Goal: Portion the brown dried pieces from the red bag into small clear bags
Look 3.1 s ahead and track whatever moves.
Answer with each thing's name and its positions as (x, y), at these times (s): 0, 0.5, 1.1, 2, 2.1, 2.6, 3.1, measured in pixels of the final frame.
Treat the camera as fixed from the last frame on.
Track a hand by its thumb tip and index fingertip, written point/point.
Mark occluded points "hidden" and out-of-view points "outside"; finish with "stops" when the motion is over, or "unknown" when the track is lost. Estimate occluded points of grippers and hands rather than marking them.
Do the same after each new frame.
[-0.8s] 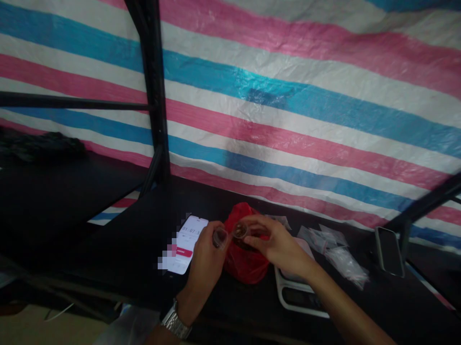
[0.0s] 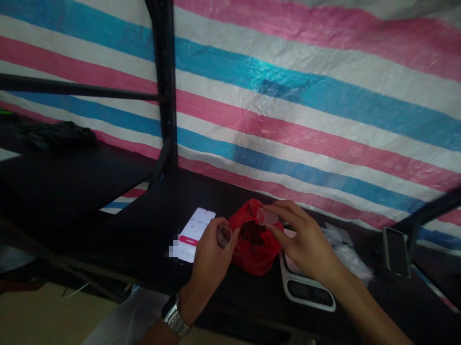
small clear plastic bag: (224, 237) (243, 252) (240, 257) (247, 248) (247, 248) (243, 247) (248, 247)
small clear scoop cup: (266, 218) (271, 232) (256, 234) (261, 237) (260, 241) (256, 241) (261, 241)
left hand: (237, 229)/(230, 228) (252, 246)/(248, 243) (248, 257)/(245, 254) (259, 243)/(253, 234) (256, 244)/(252, 234) (253, 245)/(249, 234) (258, 245)/(254, 233)
right hand: (271, 223)/(261, 210) (274, 235)/(263, 227) (261, 240)/(246, 237) (266, 243)/(252, 234) (264, 246)/(248, 237) (262, 246)/(247, 236) (266, 247)/(250, 233)

